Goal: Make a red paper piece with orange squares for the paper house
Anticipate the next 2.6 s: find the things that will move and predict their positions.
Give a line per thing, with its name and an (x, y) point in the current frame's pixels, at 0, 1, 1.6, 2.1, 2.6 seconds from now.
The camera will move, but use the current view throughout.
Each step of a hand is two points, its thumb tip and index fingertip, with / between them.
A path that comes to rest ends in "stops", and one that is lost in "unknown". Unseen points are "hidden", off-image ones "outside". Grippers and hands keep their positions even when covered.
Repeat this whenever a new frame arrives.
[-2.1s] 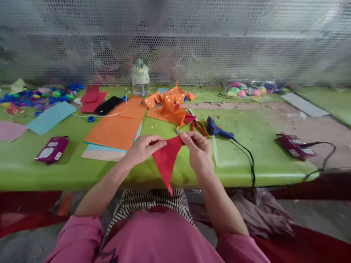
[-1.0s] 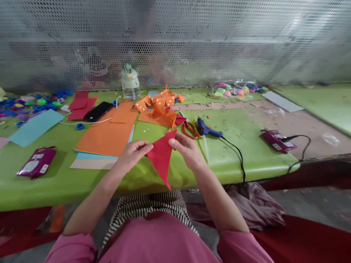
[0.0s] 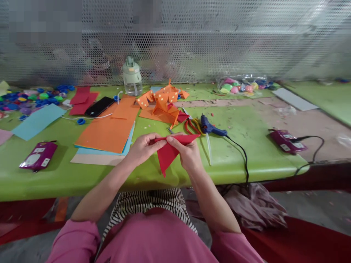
folded red paper: (169, 148) (150, 149) (151, 147) (163, 134) (152, 134)
left hand: (166, 140)/(164, 145) (151, 133)/(153, 140) (151, 142)/(154, 140) unknown
right hand: (166, 139)/(168, 138) (163, 145)/(161, 143) (164, 151)/(161, 153) (170, 137)/(166, 142) (162, 136)/(166, 150)

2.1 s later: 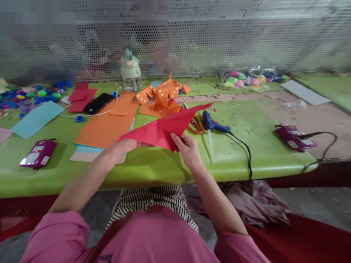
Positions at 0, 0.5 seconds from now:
folded red paper: (162, 131) (150, 131)
right hand: (170, 134)/(166, 139) (161, 133)/(165, 147)

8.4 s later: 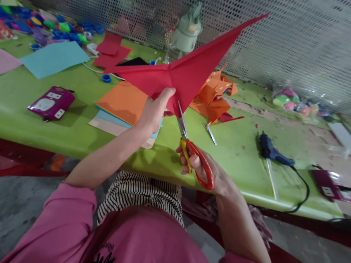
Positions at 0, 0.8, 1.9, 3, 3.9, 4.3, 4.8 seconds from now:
folded red paper: hidden (178, 86) (178, 86) (183, 93) (184, 93) (184, 94) (188, 100)
red and yellow handled scissors: (188, 145) (192, 148) (193, 148) (194, 145) stops
right hand: (189, 155)/(179, 155) (194, 158)/(183, 159) (196, 159)/(186, 163) (200, 155)/(186, 159) (200, 154)/(185, 159) (197, 155)/(189, 163) (197, 151)/(185, 159)

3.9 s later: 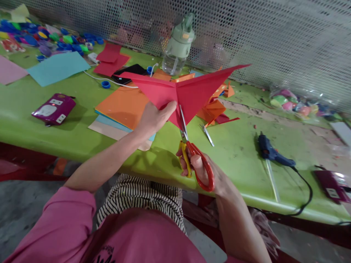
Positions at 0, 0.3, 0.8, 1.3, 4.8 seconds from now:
folded red paper: (178, 96) (177, 98) (181, 103) (184, 106) (191, 113)
red and yellow handled scissors: (188, 146) (187, 146) (189, 145) (191, 142) (198, 144)
left hand: (175, 101)/(169, 110) (175, 102)/(170, 108) (179, 105)/(174, 110) (181, 107)/(175, 114) (169, 109)/(175, 102)
right hand: (193, 155)/(181, 160) (190, 155)/(185, 164) (191, 152)/(181, 160) (193, 149)/(182, 158) (195, 149)/(186, 155)

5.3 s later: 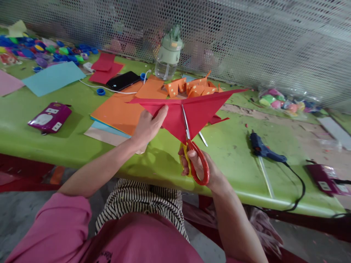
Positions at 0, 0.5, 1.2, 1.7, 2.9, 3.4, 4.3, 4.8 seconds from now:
folded red paper: (181, 116) (180, 116) (175, 149) (175, 153) (173, 164) stops
red and yellow handled scissors: (190, 144) (221, 159) (227, 151) stops
right hand: (186, 150)/(180, 156) (210, 164)/(223, 168) (190, 156)/(183, 144) (186, 163)/(184, 150) (184, 170)/(179, 162) (183, 167)/(176, 161) (180, 167)/(175, 161) (183, 164)/(178, 163)

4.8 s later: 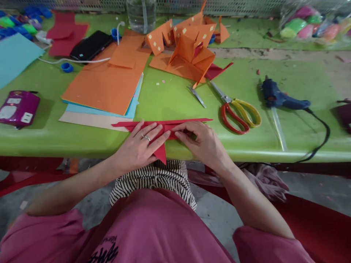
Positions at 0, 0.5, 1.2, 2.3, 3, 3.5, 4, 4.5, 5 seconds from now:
folded red paper: (166, 134) (166, 134) (164, 133) (164, 130) stops
left hand: (160, 155)/(168, 133) (159, 154)/(166, 134) (161, 151)/(163, 143) (156, 127)/(158, 121) (155, 139)/(160, 134) (156, 140)/(159, 133) (152, 139)/(162, 135) (153, 141)/(162, 134) (154, 141)/(162, 135)
right hand: (176, 131)/(172, 132) (174, 131)/(170, 132) (171, 142)/(167, 137) (166, 145)/(163, 135) (166, 148)/(163, 134) (166, 148)/(166, 133) (173, 144)/(166, 135) (172, 147)/(167, 135) (171, 146)/(169, 138)

